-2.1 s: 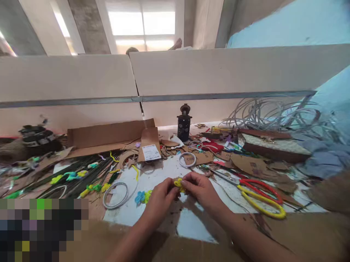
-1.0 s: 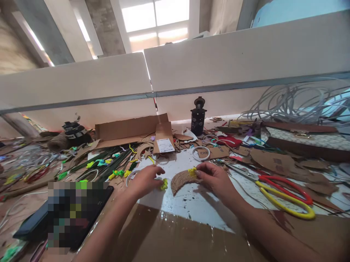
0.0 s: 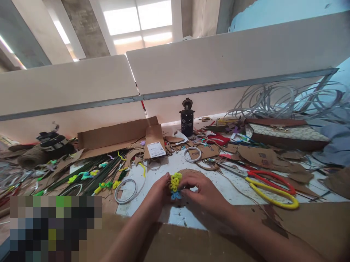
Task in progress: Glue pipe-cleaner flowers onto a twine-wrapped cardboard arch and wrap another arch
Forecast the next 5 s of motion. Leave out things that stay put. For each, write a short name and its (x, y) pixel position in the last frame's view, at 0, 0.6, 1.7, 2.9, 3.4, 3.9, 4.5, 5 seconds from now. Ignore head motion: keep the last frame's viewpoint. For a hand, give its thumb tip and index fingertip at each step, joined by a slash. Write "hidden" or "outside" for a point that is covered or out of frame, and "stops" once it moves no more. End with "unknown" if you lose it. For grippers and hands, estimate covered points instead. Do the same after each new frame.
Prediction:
twine-wrapped cardboard arch: (189, 175) (186, 175) (185, 179) (179, 188) (181, 191) (180, 192) (179, 189) (179, 185)
lime-yellow pipe-cleaner flower: (177, 178) (177, 180) (166, 177) hidden hidden hidden hidden (162, 175)
blue pipe-cleaner flower: (176, 196) (175, 199) hidden hidden (144, 183) stops
left hand: (173, 173)/(177, 180) (172, 171)/(180, 182) (168, 179)/(167, 176) (165, 180)/(168, 183) (168, 185)/(170, 185) (169, 185)/(171, 186) (166, 182)/(170, 186) (167, 180)/(168, 182)
right hand: (183, 189)/(178, 191) (193, 177)/(186, 170) (194, 187)/(185, 167) (190, 183)/(186, 182) (189, 185)/(187, 184) (189, 186)/(188, 184) (189, 184)/(185, 183) (189, 182)/(185, 179)

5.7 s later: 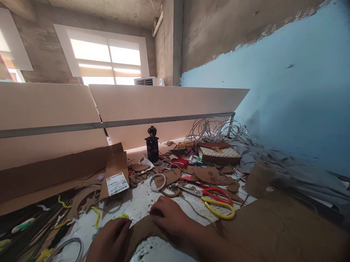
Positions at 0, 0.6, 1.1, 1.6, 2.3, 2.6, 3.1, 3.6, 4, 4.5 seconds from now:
twine-wrapped cardboard arch: (145, 226) (139, 233) (139, 233) (136, 233) (136, 235) (137, 236) (135, 240) (134, 242) (136, 239) (137, 238)
lime-yellow pipe-cleaner flower: (124, 217) (124, 217) (124, 217) (124, 217) (124, 217) (124, 217) (124, 217) (124, 217) (122, 226) (122, 225)
left hand: (128, 226)/(132, 226) (127, 227)/(130, 234) (127, 226)/(131, 231) (126, 224)/(129, 229) (126, 226)/(130, 230) (111, 216)/(117, 207) (112, 217)/(113, 205) (102, 214)/(104, 205) (121, 231)/(121, 222) (121, 229)/(121, 222)

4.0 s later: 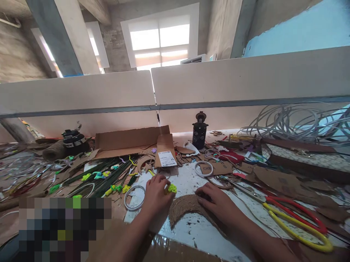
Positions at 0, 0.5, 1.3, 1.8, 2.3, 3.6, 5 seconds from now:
twine-wrapped cardboard arch: (189, 203) (191, 203) (204, 202) stops
yellow pipe-cleaner flower: (167, 191) (167, 191) (167, 191) (167, 191) (167, 191) (168, 191) (198, 191)
lime-yellow pipe-cleaner flower: (172, 188) (172, 188) (195, 189) (190, 192) (191, 194) (194, 196) (184, 185)
left hand: (171, 192)/(171, 186) (171, 190)/(171, 186) (188, 195)/(198, 195) (189, 194)/(187, 197) (191, 194)/(186, 200) (159, 191)/(166, 186) (197, 189)/(192, 190)

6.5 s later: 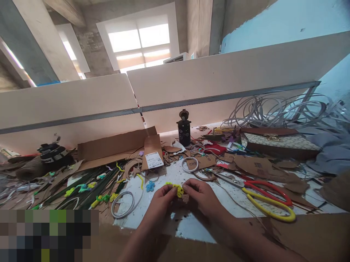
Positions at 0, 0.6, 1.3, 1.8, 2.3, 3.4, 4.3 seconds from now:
yellow pipe-cleaner flower: (179, 191) (180, 190) (182, 197) (179, 191) (181, 188) (181, 190) (163, 194)
blue pipe-cleaner flower: (150, 186) (150, 186) (150, 186) (150, 186) hidden (160, 184) (160, 185)
left hand: (179, 189)/(177, 191) (182, 191)/(177, 192) (181, 194)/(180, 195) (180, 190)/(178, 192) (153, 182)/(156, 178) (160, 186)/(160, 186) (162, 187)/(161, 188)
right hand: (182, 186)/(183, 192) (183, 187)/(183, 188) (183, 191)/(184, 195) (183, 185)/(183, 190) (184, 187)/(185, 189) (184, 188)/(185, 189) (164, 181)/(162, 181)

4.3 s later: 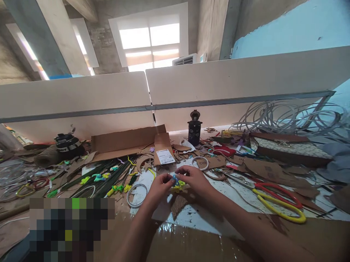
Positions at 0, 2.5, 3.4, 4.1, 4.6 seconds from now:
twine-wrapped cardboard arch: (182, 201) (182, 201) (182, 201) (196, 195) (204, 195)
yellow pipe-cleaner flower: (178, 187) (167, 180) stops
blue pipe-cleaner flower: (175, 178) (171, 188) stops
left hand: (177, 180)/(175, 182) (259, 166)/(248, 150) (282, 193)/(272, 207) (188, 175)/(189, 175) (186, 183)/(189, 184)
right hand: (178, 176)/(176, 175) (299, 226)/(283, 193) (231, 232)/(226, 217) (212, 208)/(202, 185) (223, 214)/(210, 185)

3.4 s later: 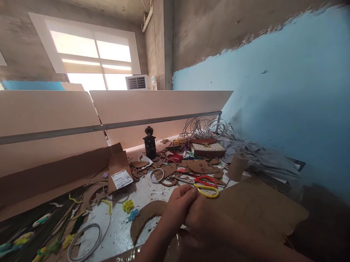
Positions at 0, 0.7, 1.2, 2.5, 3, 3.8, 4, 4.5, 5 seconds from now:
twine-wrapped cardboard arch: (150, 210) (154, 212) (162, 209) (169, 197) (169, 202) (170, 206) (171, 205) stops
brown cardboard scrap: (199, 167) (199, 167) (199, 167) (199, 167) (199, 167) (199, 167) (199, 167) (195, 166) (202, 148)
left hand: (198, 188)/(197, 198) (147, 194)/(148, 194) (146, 203)/(149, 204) (160, 202)/(156, 212) (162, 214)/(160, 215) (160, 219)/(162, 212) (161, 215)/(163, 211) stops
right hand: (179, 232)/(176, 221) (170, 217)/(160, 199) (179, 218)/(167, 196) (177, 193)/(176, 193) (178, 193)/(177, 194) unknown

